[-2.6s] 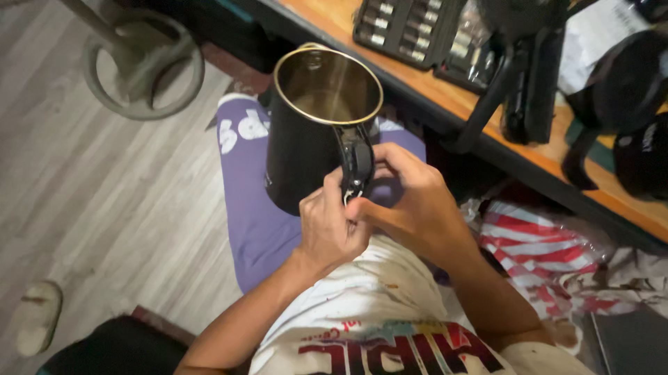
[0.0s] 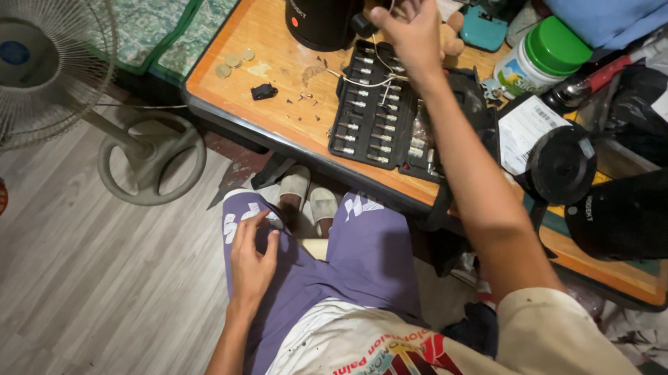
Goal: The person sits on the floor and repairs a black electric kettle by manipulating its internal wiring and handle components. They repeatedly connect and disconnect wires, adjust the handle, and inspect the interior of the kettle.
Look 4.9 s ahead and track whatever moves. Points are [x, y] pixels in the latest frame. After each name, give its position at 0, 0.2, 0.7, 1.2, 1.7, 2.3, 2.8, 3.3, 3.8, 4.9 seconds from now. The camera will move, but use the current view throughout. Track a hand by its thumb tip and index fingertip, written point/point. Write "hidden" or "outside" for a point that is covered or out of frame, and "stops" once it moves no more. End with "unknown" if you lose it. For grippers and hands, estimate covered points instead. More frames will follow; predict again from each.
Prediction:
black electric kettle: [324, 19] [323, 21] [326, 25] [327, 28] [323, 28] [330, 17] [324, 22] [316, 25] [319, 28] [275, 185]
left hand: [273, 234]/[267, 213] [278, 238]/[271, 219] [280, 239]/[274, 222] [280, 239]/[274, 222] [280, 238]/[274, 224] [279, 238]/[274, 225] [280, 237]/[274, 224] [280, 236]/[274, 224] [281, 236]/[274, 223] [280, 281]/[182, 214]
right hand: [376, 13]/outside [370, 19]/outside outside/[412, 8] outside/[406, 2] [376, 17]/[387, 5] [390, 1]/outside [379, 11]/outside [363, 20]/outside [365, 21]/[376, 3] [367, 218]/[368, 198]

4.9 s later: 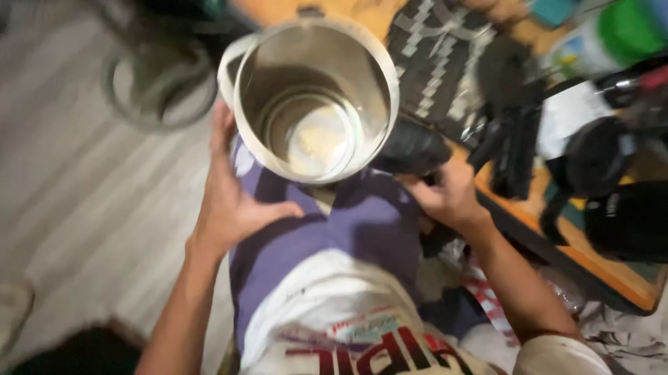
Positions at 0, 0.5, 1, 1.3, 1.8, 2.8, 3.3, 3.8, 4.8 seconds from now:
black electric kettle: [318, 109] [269, 195] [251, 167] [242, 166] [253, 181] [320, 183] [349, 190] [350, 188] [357, 185]
left hand: [303, 212]/[216, 108] [285, 232]/[228, 162] [259, 220]/[192, 157] [253, 213]/[192, 159] [207, 168]/[190, 134] [278, 165]/[289, 146] [317, 198]/[316, 189] [362, 232]/[367, 212] [366, 226]/[376, 215]
right hand: [399, 175]/[407, 154] [343, 197]/[334, 177] [327, 202]/[330, 176] [318, 213]/[323, 175] [317, 211]/[306, 174] [350, 226]/[350, 182] [370, 245]/[376, 212] [369, 261]/[378, 234] [371, 258]/[378, 229]

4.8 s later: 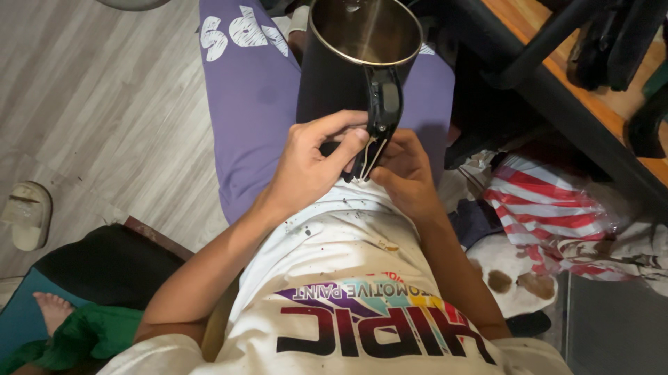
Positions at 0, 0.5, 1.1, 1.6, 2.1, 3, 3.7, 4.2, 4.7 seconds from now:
black electric kettle: [353, 81] [356, 81] [356, 82] [356, 82] [358, 86] [365, 88] [371, 96] [369, 105] [367, 93]
left hand: [362, 132]/[375, 119] [364, 130]/[375, 118] [364, 133]/[376, 122] [365, 134]/[375, 122] [364, 146]/[372, 130] [372, 155]/[384, 139] [376, 172]/[384, 158] [369, 187]/[375, 170] [372, 158]/[382, 162]
right hand: [372, 174]/[381, 139] [375, 173]/[381, 138] [373, 175]/[379, 143] [373, 175]/[379, 144] [375, 180]/[377, 152] [408, 129]/[425, 85] [406, 160]/[423, 115] [397, 180]/[415, 132] [402, 145]/[408, 118]

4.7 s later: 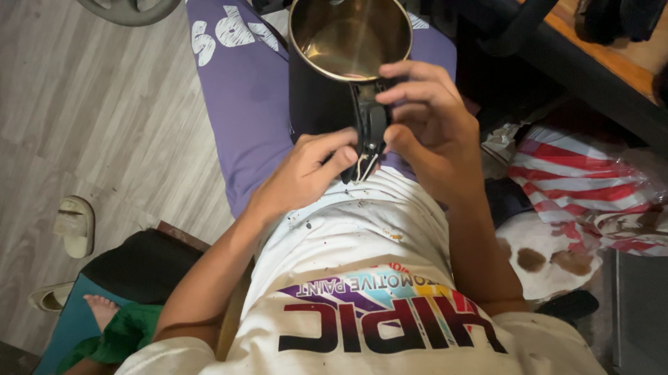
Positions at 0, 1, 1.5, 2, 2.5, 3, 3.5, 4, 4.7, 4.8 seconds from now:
black electric kettle: [342, 81] [335, 73] [336, 76] [334, 72] [333, 104] [330, 78] stops
left hand: [356, 149]/[372, 150] [347, 121]/[358, 127] [351, 122]/[364, 118] [331, 99]/[356, 114] [348, 128]/[340, 106] [336, 114]/[324, 111] [327, 113]/[325, 96] [338, 121]/[333, 92] stops
right hand: [387, 130]/[388, 101] [369, 108]/[369, 69] [392, 89]/[383, 71] [380, 90]/[387, 48] [360, 105]/[363, 53] [360, 89]/[361, 56] [360, 81]/[351, 69] [360, 76]/[361, 79] [366, 73]/[368, 78] [365, 72]/[368, 78]

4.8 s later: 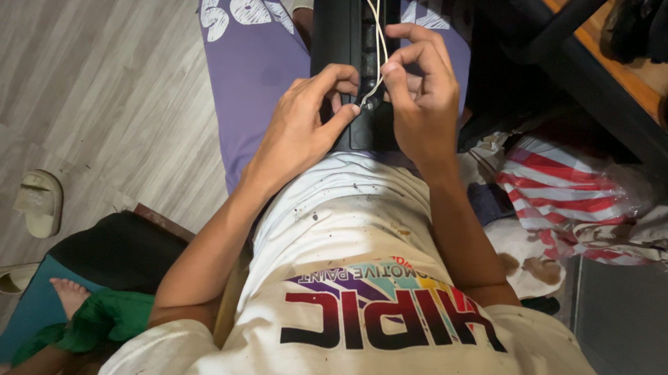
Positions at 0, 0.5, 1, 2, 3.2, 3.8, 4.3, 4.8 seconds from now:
black electric kettle: [355, 60] [354, 60] [357, 61] [358, 78] [366, 90] [368, 88] [365, 92] [364, 95]
left hand: [357, 110]/[353, 81] [348, 105]/[354, 80] [343, 104]/[354, 84] [358, 131]/[357, 131] [363, 149]/[358, 148] [371, 149]/[358, 150] [375, 142]/[363, 149] [375, 142]/[369, 132]
right hand: [389, 63]/[391, 70] [384, 71]/[386, 74] [383, 77]/[386, 68] [382, 107]/[389, 108] [380, 135]/[391, 138] [369, 147]/[391, 148] [379, 133]/[411, 110] [406, 116]/[412, 121]

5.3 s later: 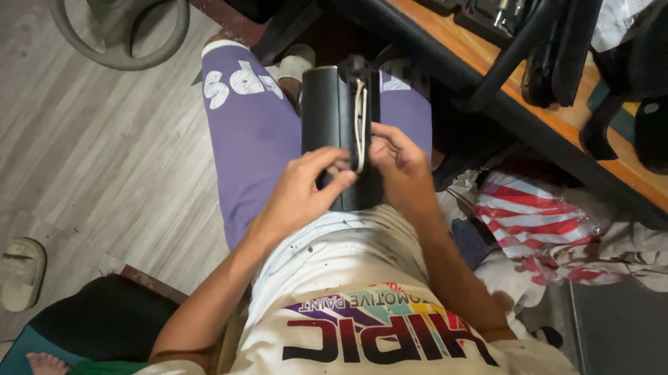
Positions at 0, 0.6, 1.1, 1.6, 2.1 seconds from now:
black electric kettle: [340, 133] [335, 143] [344, 112] [335, 113] [324, 117]
left hand: [352, 175]/[349, 159] [342, 147]/[329, 150] [314, 152]/[321, 159] [300, 147]/[306, 159] [323, 149]/[325, 163]
right hand: [376, 141]/[365, 129] [360, 142]/[348, 135] [381, 111]/[363, 100] [372, 106]/[358, 88] [346, 126]/[352, 113]

